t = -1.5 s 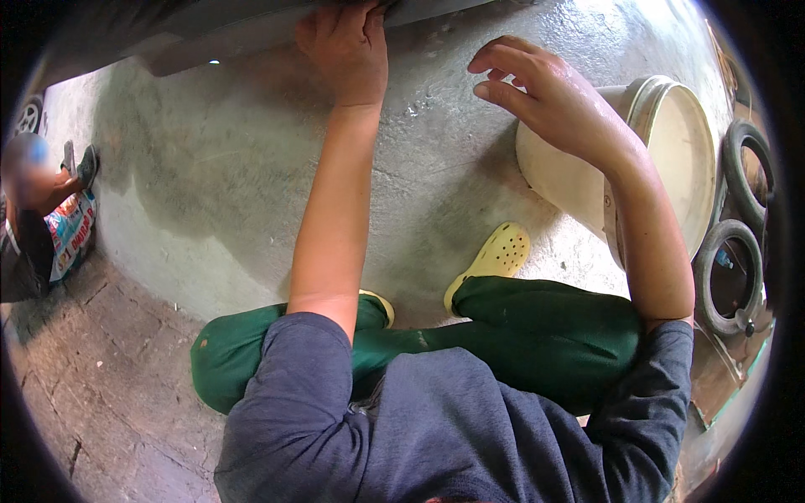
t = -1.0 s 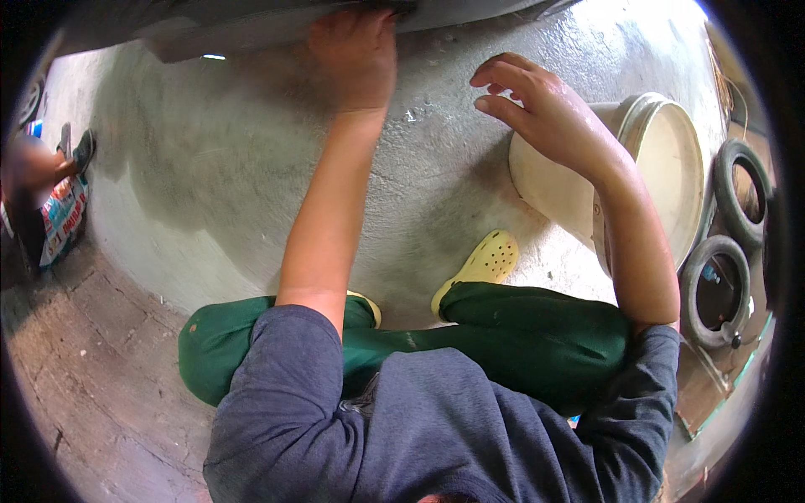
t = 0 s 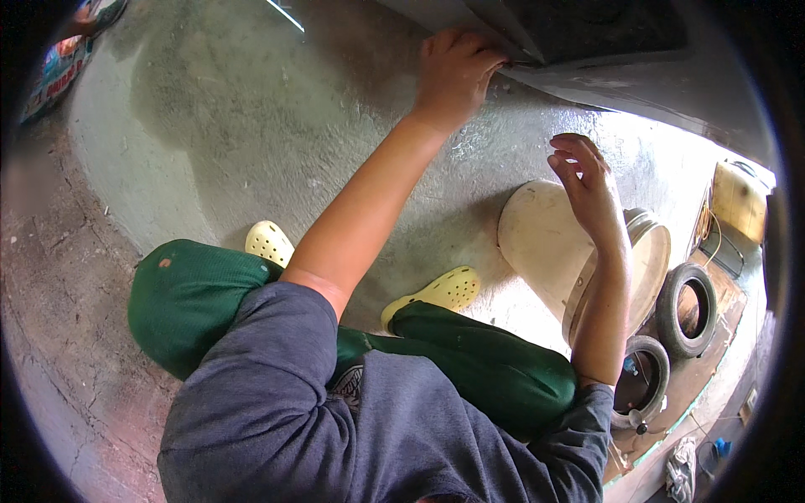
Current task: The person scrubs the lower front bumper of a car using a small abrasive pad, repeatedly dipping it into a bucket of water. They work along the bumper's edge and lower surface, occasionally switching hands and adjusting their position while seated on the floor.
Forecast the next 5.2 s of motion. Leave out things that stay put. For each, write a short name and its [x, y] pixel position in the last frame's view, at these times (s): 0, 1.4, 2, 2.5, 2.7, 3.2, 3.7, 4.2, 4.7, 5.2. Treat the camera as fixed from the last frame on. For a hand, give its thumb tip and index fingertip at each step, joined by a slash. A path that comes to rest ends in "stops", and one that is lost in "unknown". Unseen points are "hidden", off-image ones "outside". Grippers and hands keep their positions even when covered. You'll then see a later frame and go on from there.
small black abrasive pad: hidden [523, 78] [543, 67] [562, 64] [546, 70] [504, 80] [473, 70] [480, 65] outside [434, 54]
left hand: [497, 66]/[501, 61] [534, 84]/[524, 66] [542, 74]/[542, 65] [556, 73]/[556, 64] [546, 73]/[544, 64] [515, 94]/[516, 63] [477, 85]/[484, 59] [491, 70]/[470, 50] outside outside
right hand: [552, 157]/[552, 142] [548, 163]/[549, 148] [544, 167]/[546, 153] [544, 168]/[545, 153] [540, 167]/[543, 152] [639, 276]/[628, 271] [550, 240]/[548, 244] [613, 104]/[603, 97] [565, 177]/[556, 152] [580, 197]/[578, 180]

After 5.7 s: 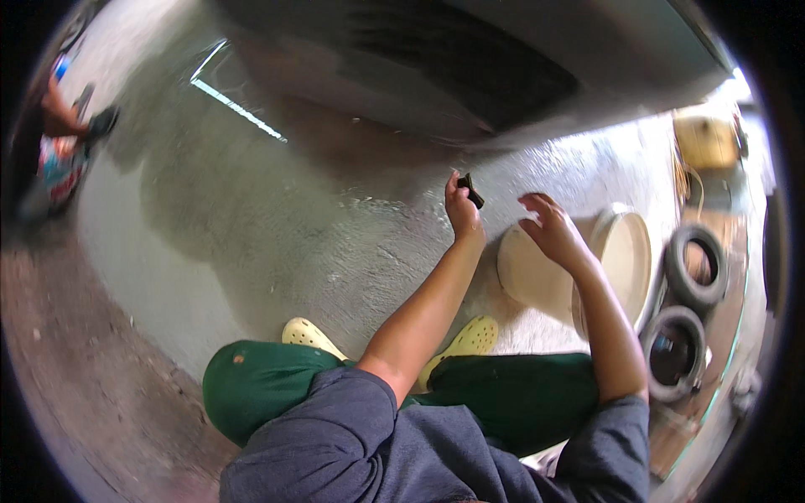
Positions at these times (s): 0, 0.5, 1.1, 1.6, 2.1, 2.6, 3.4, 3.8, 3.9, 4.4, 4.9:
small black abrasive pad: [470, 191] [550, 201] [571, 258] [580, 243] [593, 220] [390, 147] [304, 72] [288, 60] [338, 72] [320, 65] [309, 56]
left hand: [469, 186]/[461, 170] [549, 203]/[533, 177] [527, 198]/[525, 192] [523, 225]/[518, 220] [571, 203]/[571, 214] [384, 129]/[401, 126] [330, 63]/[301, 76] [325, 55]/[288, 57] [359, 70]/[321, 65] [337, 55]/[303, 52] [327, 49]/[289, 47]
right hand: [530, 226]/[529, 204] [557, 212]/[557, 206] [578, 261]/[572, 256] [542, 256]/[537, 252] [596, 222]/[591, 210] [395, 160]/[399, 149] [475, 191]/[473, 199] [465, 210]/[462, 210] [464, 215]/[460, 214] [448, 202]/[446, 198] [437, 198]/[438, 191]

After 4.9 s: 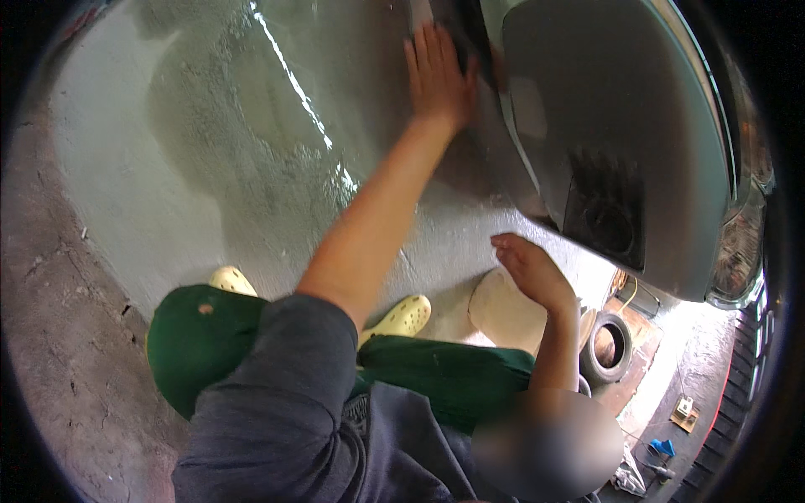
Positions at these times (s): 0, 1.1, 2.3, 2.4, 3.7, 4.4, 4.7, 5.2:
small black abrasive pad: [447, 44] [447, 36] [464, 122] [449, 102] [431, 34] [433, 14] outside outside
left hand: [470, 53]/[432, 19] [467, 46]/[423, 16] [475, 99]/[436, 92] [468, 90]/[429, 83] [444, 29]/[413, 17] [446, 14]/[414, 5] outside outside
right hand: [501, 253]/[495, 241] [506, 256]/[502, 239] [498, 262]/[495, 244] [498, 263]/[495, 245] [493, 260]/[489, 243] [496, 267]/[493, 250] [490, 264]/[488, 247] [491, 275]/[488, 254]

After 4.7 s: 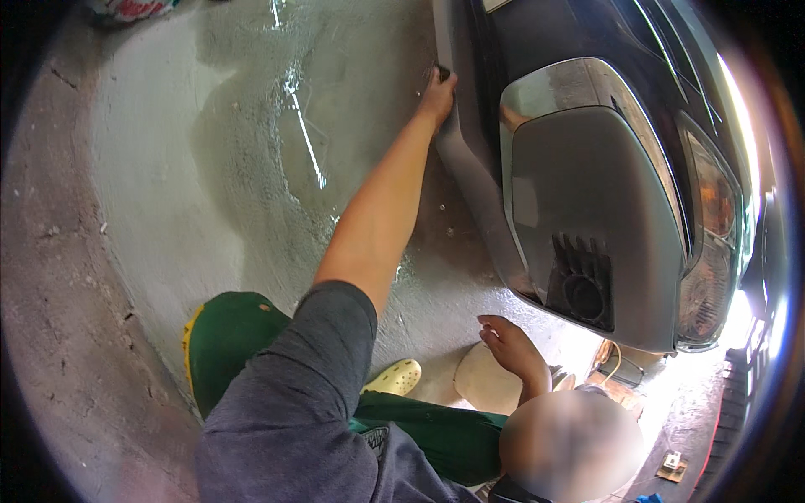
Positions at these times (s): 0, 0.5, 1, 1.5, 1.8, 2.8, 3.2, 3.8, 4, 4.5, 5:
small black abrasive pad: [443, 74] [441, 84] [432, 111] [442, 143] [469, 192] [456, 134] [461, 144] [454, 112] [470, 163] [457, 125] [462, 128]
left hand: [455, 79]/[435, 77] [452, 89]/[431, 82] [438, 105]/[432, 105] [461, 156]/[431, 144] [484, 195]/[452, 175] [480, 162]/[451, 131] [481, 171]/[458, 140] [471, 140]/[460, 108] [486, 190]/[480, 152] [466, 139]/[469, 112] [466, 145]/[473, 118]
right hand: [484, 333]/[482, 319] [483, 342]/[482, 326] [489, 344]/[488, 328] [485, 335]/[483, 319] [481, 341]/[480, 324] [476, 343]/[473, 325] [474, 342]/[472, 323] [483, 354]/[482, 335] stops

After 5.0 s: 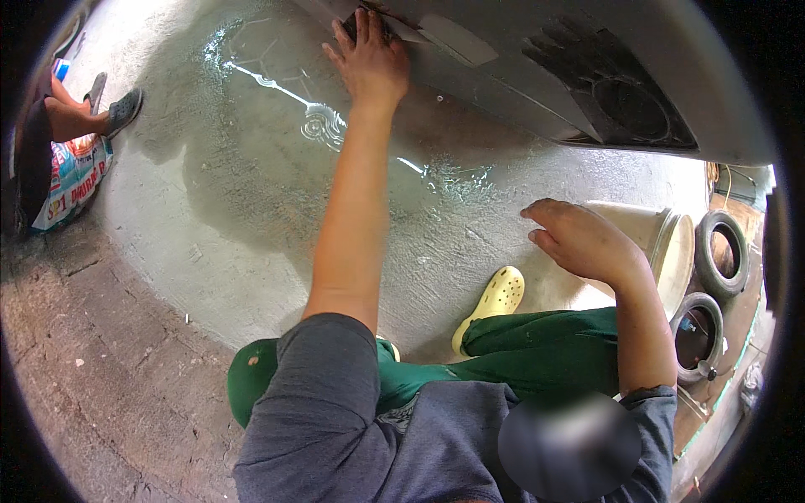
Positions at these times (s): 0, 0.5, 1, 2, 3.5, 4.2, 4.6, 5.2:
small black abrasive pad: [358, 25] [357, 28] [293, 9] [380, 38] [443, 72] [424, 68] [414, 63] [496, 125]
left hand: [377, 34]/[360, 8] [385, 29]/[359, 8] [317, 17]/outside [417, 47]/[370, 39] [439, 69]/[449, 66] [427, 51]/[396, 61] [424, 50]/[390, 58] [508, 129]/[505, 117]
right hand: [538, 235]/[529, 214] [535, 238]/[527, 217] [546, 245]/[538, 223] [537, 233]/[527, 208] [572, 181]/[567, 162] [557, 202]/[552, 180] [559, 205]/[555, 187] [549, 174]/[548, 149]

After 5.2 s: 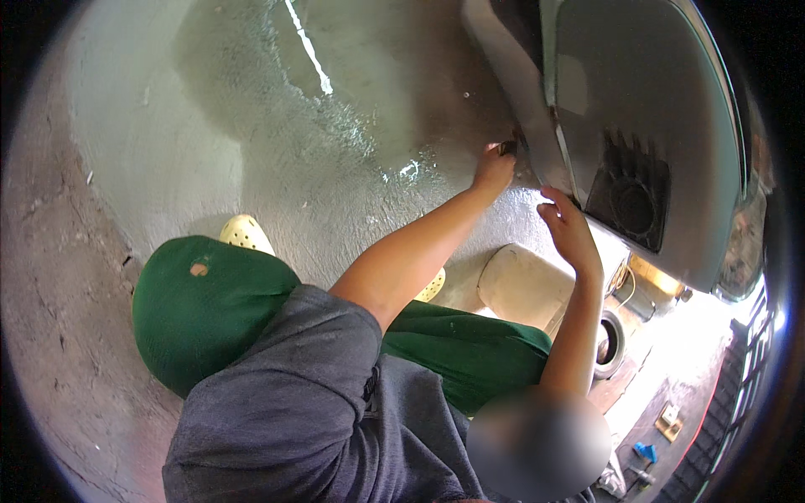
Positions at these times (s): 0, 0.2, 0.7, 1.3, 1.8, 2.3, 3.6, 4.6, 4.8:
small black abrasive pad: [507, 148] [534, 207] [600, 294] hidden hidden [545, 196] [517, 172] [523, 191] [523, 191]
left hand: [517, 158]/[515, 147] [525, 200]/[531, 197] outside outside [454, 55]/[466, 61] [463, 48]/[489, 55] [420, 3]/[439, 5] [485, 58]/[459, 38] [501, 84]/[476, 62]
right hand: [537, 210]/[542, 192] [538, 214]/[551, 196] [600, 307]/[605, 287] [497, 296]/[493, 287] [507, 307]/[507, 294] [557, 199]/[550, 177] [517, 187]/[511, 170] [526, 201]/[523, 181] [528, 202]/[527, 183]

